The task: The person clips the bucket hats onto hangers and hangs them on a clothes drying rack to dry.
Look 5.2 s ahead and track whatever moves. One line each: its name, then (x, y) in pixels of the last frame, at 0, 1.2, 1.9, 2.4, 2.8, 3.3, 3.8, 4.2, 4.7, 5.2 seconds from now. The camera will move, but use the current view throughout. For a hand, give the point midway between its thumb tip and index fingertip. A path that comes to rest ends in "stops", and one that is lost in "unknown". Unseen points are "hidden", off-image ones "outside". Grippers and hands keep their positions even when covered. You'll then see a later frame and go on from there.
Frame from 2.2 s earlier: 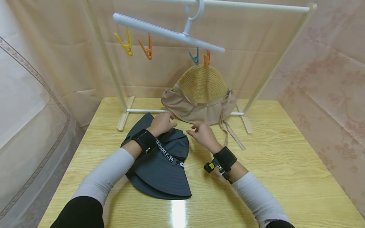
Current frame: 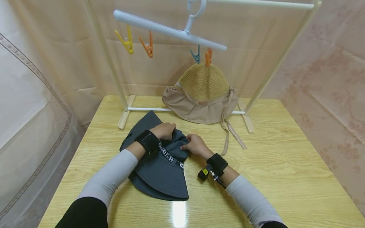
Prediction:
left hand: (173, 134) (169, 136) (169, 141) (169, 141) (169, 141) (170, 141) (165, 131) (162, 136) stops
right hand: (184, 146) (187, 145) (184, 146) (182, 146) (180, 138) (170, 147) (170, 148) (171, 148) (172, 143) (167, 160)

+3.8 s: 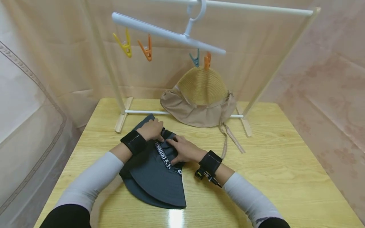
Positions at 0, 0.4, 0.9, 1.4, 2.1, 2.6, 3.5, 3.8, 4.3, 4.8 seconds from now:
left hand: (163, 135) (160, 139) (160, 139) (160, 139) (159, 141) (159, 141) (160, 136) stops
right hand: (168, 152) (169, 152) (170, 147) (165, 165) (165, 167) (164, 167) (166, 162) (166, 162) (168, 158) (168, 158)

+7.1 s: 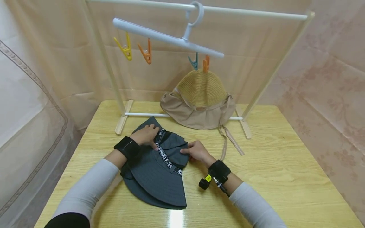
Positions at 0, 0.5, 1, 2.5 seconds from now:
dark gray bucket hat with lettered band: (156, 165) (155, 165) (156, 163) (170, 135)
left hand: (159, 140) (159, 139) (159, 138) (156, 96)
right hand: (185, 151) (185, 151) (183, 147) (178, 110)

